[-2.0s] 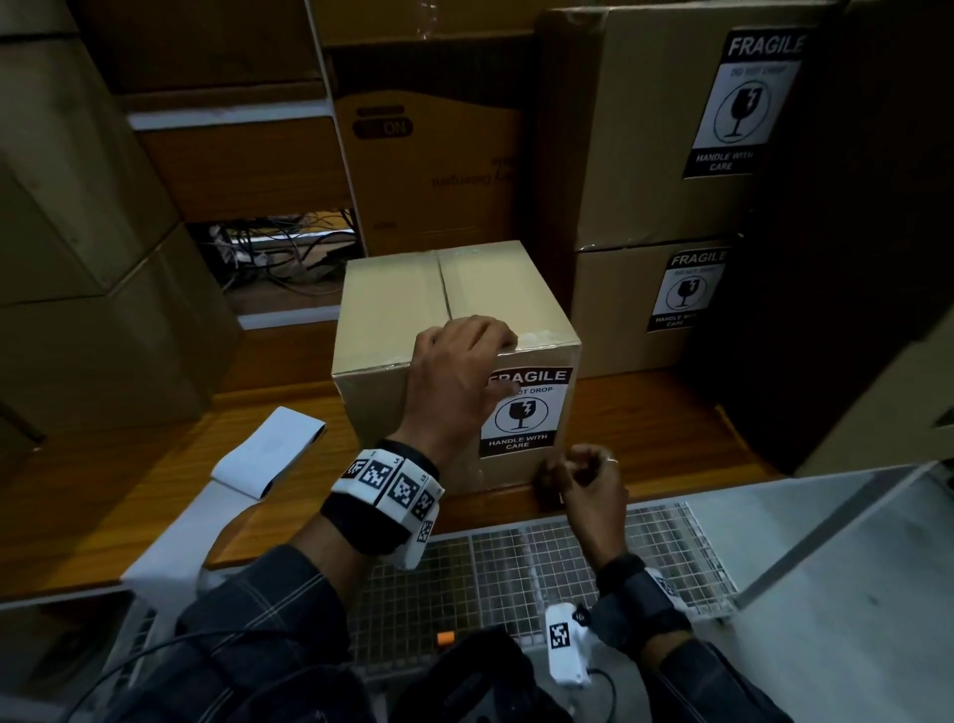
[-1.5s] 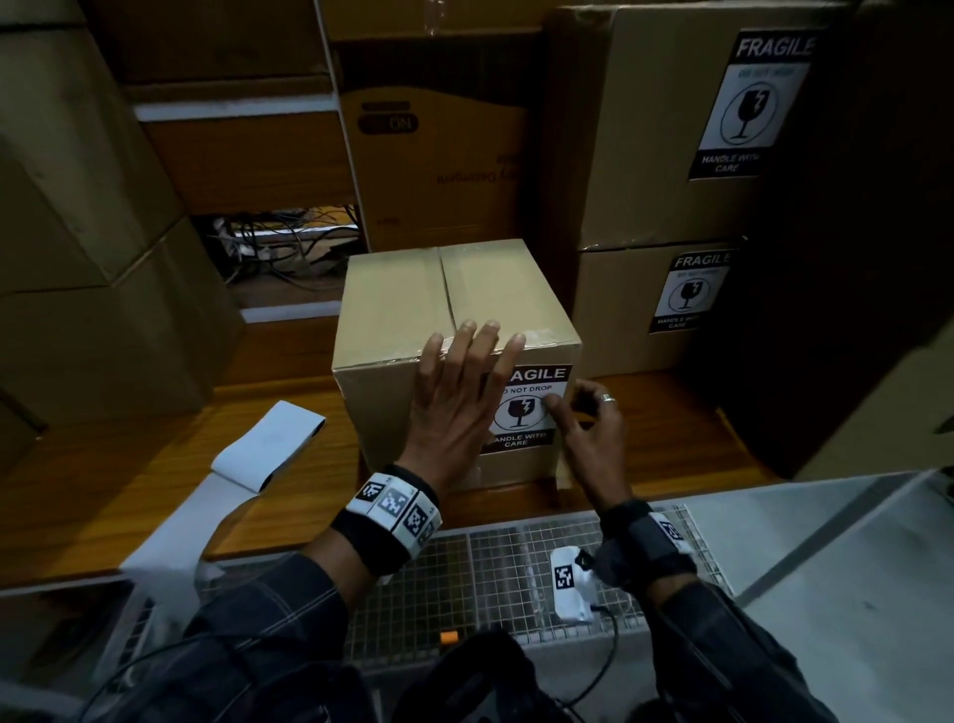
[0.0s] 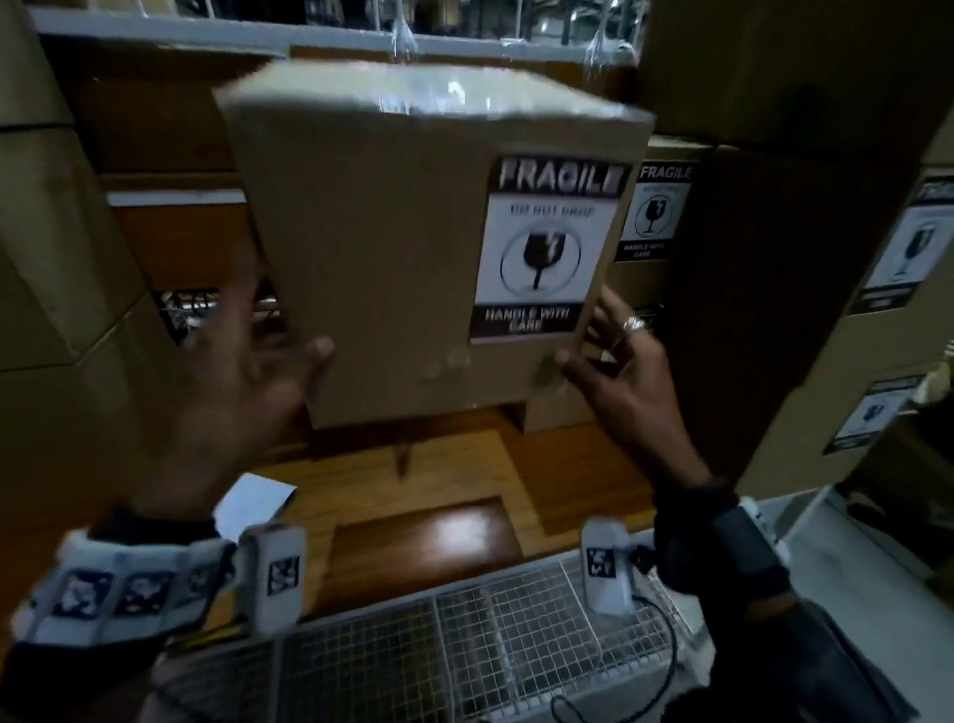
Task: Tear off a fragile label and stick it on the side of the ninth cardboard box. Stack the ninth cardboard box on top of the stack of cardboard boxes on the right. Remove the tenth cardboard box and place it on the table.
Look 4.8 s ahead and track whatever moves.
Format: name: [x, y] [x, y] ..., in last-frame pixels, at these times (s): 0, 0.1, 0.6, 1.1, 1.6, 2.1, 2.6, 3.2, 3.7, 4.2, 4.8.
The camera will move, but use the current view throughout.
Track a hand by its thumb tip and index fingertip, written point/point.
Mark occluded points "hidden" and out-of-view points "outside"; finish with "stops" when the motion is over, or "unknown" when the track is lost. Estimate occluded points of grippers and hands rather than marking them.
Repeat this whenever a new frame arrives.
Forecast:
cardboard box with fragile label: [432, 246] [443, 164] outside outside outside outside outside outside stops
left hand: [332, 335]/[270, 235] [321, 263]/[237, 137] [502, 29]/outside [574, 7]/outside [559, 11]/outside [566, 39]/outside [602, 42]/outside [570, 127]/[541, 42] [432, 388]/[395, 343] [91, 500]/[20, 455] outside
right hand: [555, 349]/[589, 278] [571, 293]/[610, 216] [688, 75]/outside [711, 61]/outside [687, 63]/outside [679, 79]/[751, 16] [678, 108]/[724, 50] [663, 145]/[710, 94] [517, 362]/[519, 337] [316, 472]/[304, 448] outside

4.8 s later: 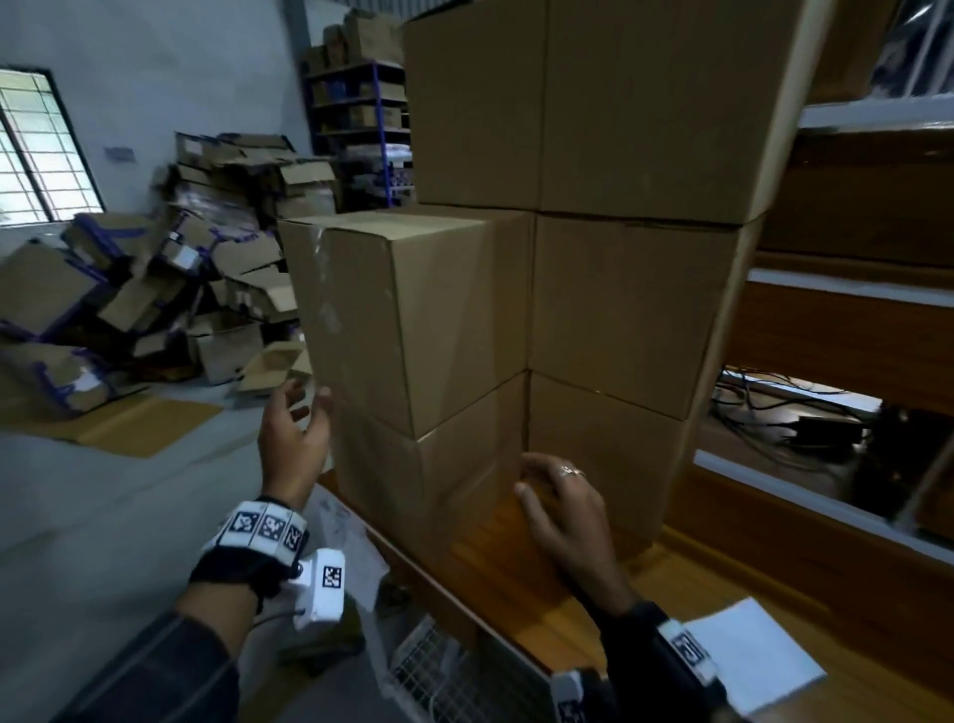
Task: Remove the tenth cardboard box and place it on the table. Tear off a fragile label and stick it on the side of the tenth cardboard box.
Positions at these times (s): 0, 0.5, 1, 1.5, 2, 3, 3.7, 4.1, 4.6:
cardboard box with clear tape seam: [410, 313] [419, 320] [416, 314] [472, 328] [768, 467] outside outside stops
folded strip of labels: [750, 653] [750, 653] [750, 653] [750, 653] [750, 653] [750, 653] [750, 653] [750, 653] [695, 675]
left hand: [324, 390]/[304, 381] [314, 322]/[313, 326] [310, 330]/[308, 319] [377, 394]/[338, 374] [654, 545]/[630, 508] outside outside [746, 686]/[747, 664] outside/[653, 706]
right hand: [517, 487]/[518, 458] [404, 412]/[442, 367] [406, 406]/[460, 356] [514, 462]/[588, 399] outside outside outside outside outside

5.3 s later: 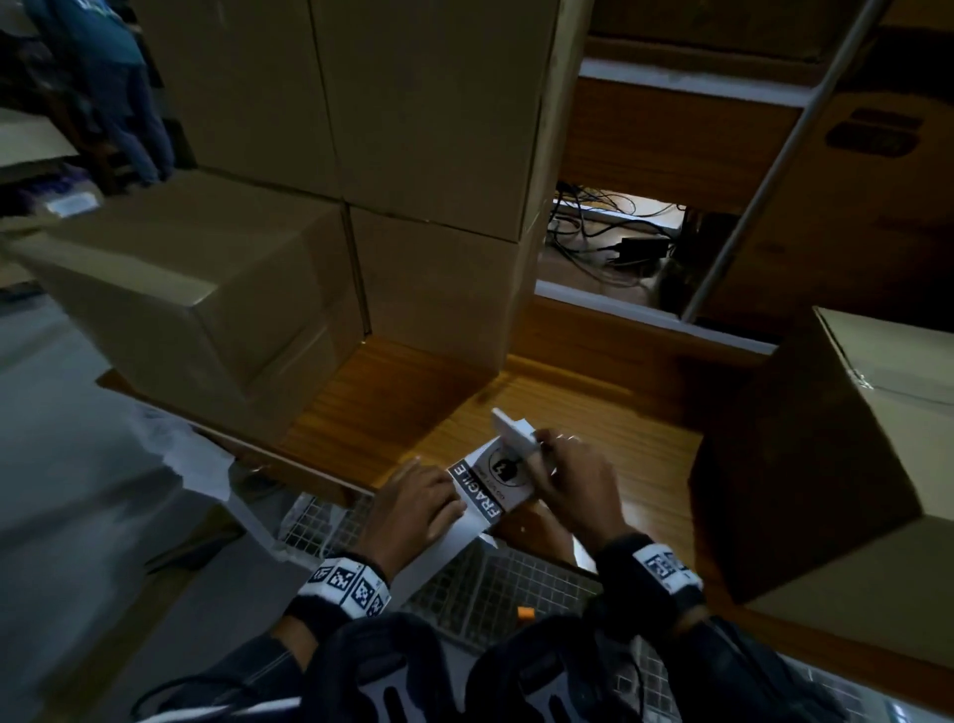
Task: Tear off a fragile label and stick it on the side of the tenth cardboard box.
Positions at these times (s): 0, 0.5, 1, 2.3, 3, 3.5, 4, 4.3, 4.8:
folded strip of labels: [489, 474] [538, 467] [547, 461] [525, 465] [523, 453] stops
fragile label: [492, 477] [506, 482] [511, 476] [628, 397] [627, 471] [720, 535] outside outside outside
left hand: [462, 503]/[457, 507] [451, 514]/[451, 506] [452, 535]/[449, 498] [438, 536]/[447, 506] [623, 488]/[622, 478] [718, 528]/[709, 509] outside outside outside
right hand: [528, 454]/[531, 450] [643, 433]/[651, 437] [471, 544]/[485, 529] [701, 398]/[694, 397] [677, 456]/[660, 466] [806, 582]/[807, 561] outside outside outside

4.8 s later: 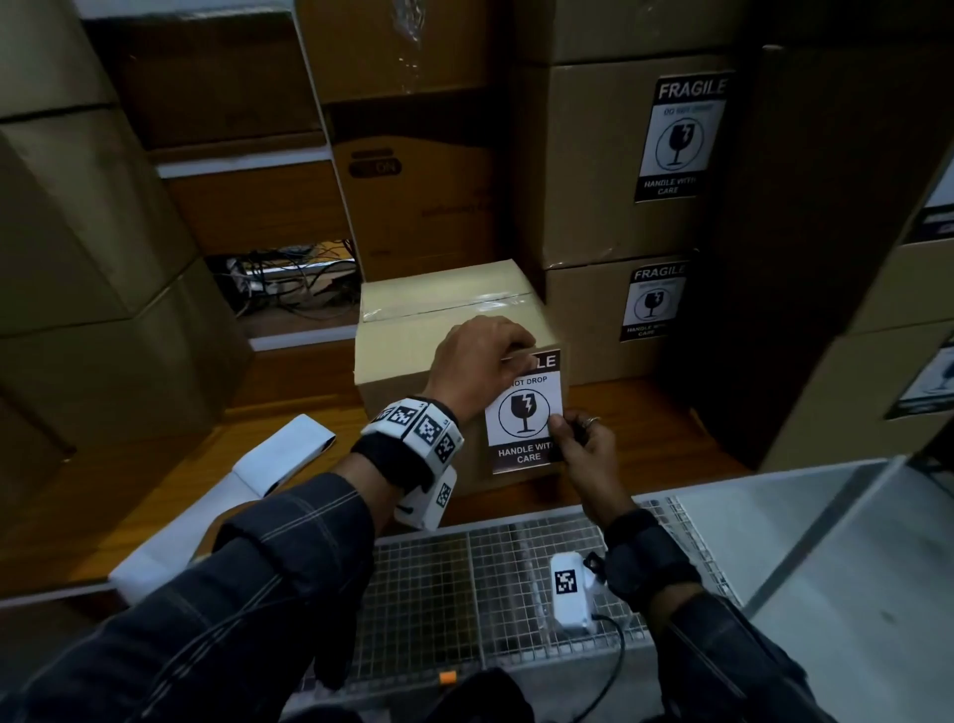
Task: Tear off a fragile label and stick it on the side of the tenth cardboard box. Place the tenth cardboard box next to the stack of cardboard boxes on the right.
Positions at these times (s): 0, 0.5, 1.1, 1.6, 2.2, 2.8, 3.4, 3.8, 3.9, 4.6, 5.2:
cardboard box with clear tape seam: [455, 373] [455, 373] [455, 373] [455, 373] [455, 373] [455, 373] [455, 373] [455, 373] [456, 376] [547, 415] [649, 379]
fragile label: [525, 411] [527, 409] [526, 405] [526, 403] [527, 399] [527, 398] [523, 395] [517, 395] [518, 396] [633, 450] [733, 404]
left hand: [532, 353]/[527, 339] [528, 349]/[526, 341] [528, 350]/[527, 343] [527, 350]/[527, 343] [527, 350]/[527, 344] [527, 349]/[529, 342] [477, 413]/[514, 343] [387, 435]/[307, 376] [385, 451]/[313, 386] [468, 495]/[443, 422] [581, 452]/[559, 380]
right hand: [555, 418]/[546, 418] [558, 416]/[552, 416] [546, 429]/[554, 416] [549, 445]/[564, 433] [546, 428]/[570, 420] [547, 431]/[573, 419] [507, 414]/[546, 398] [505, 447]/[538, 414] [507, 445]/[537, 410] [602, 490]/[638, 466] [693, 436]/[734, 438]

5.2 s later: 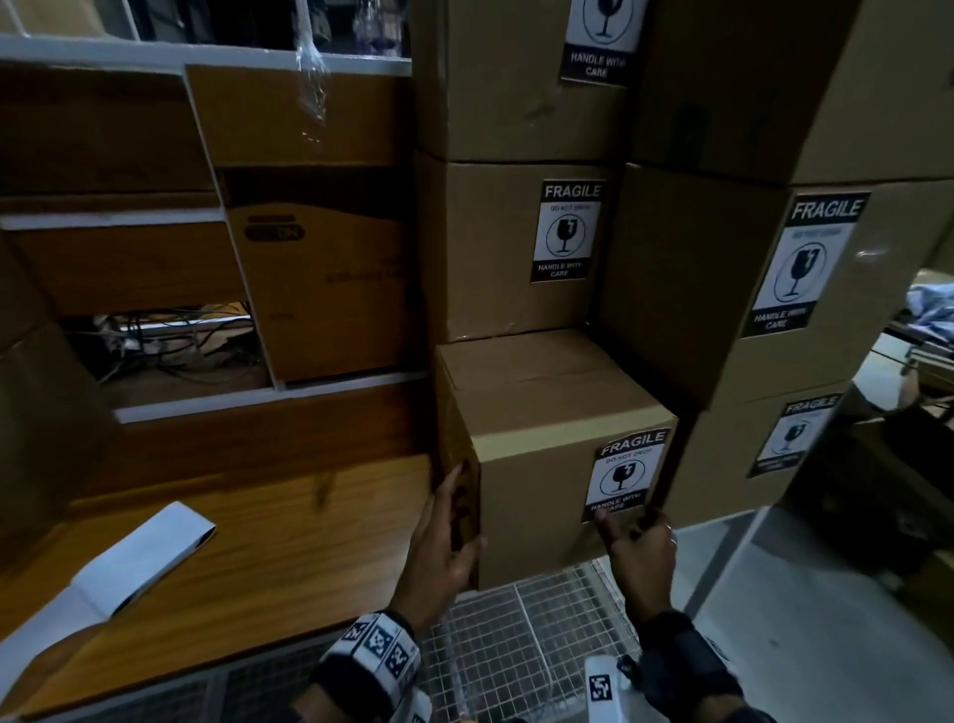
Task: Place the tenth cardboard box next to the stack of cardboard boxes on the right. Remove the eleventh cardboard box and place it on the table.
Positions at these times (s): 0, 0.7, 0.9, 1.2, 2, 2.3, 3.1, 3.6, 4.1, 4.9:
cardboard box with clear tape seam: [549, 455] [570, 445] stops
plain cardboard box: outside outside outside outside outside outside outside outside outside [378, 470]
fragile label: [625, 474] [645, 466] stops
left hand: [486, 535]/[462, 461] [507, 532]/[489, 465] [469, 538]/[451, 474] [316, 597]/[307, 552] outside outside outside outside outside [116, 602]/[82, 551]
right hand: [593, 506]/[629, 504] [608, 510]/[644, 504] [588, 529]/[594, 547] [465, 604]/[477, 634] outside outside outside outside outside [310, 601]/[358, 532]

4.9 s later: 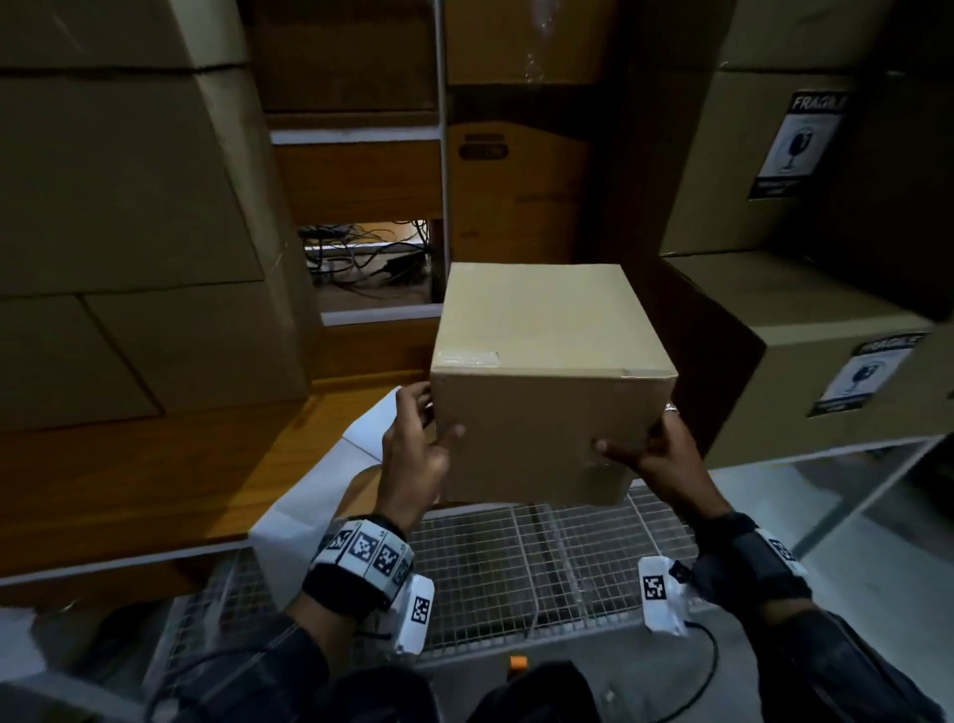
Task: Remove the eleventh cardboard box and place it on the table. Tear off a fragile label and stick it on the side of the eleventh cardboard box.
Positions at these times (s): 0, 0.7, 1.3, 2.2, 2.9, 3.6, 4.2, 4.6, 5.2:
folded strip of labels: [343, 465] [343, 465] [343, 465] [222, 482] [219, 485] [267, 464] stops
left hand: [461, 429]/[437, 389] [421, 428]/[402, 401] [369, 518]/[356, 475] [175, 547]/[179, 535] [165, 543]/[181, 538] [180, 547]/[180, 532] [163, 547]/[173, 525] [161, 554]/[173, 527] [168, 547]/[172, 533]
right hand: [596, 447]/[622, 402] [590, 434]/[616, 401] [458, 519]/[460, 519] [197, 520]/[230, 501] [212, 479]/[231, 479] [313, 427]/[316, 415] [206, 535]/[211, 527] [209, 536]/[219, 531] [220, 549]/[220, 535]

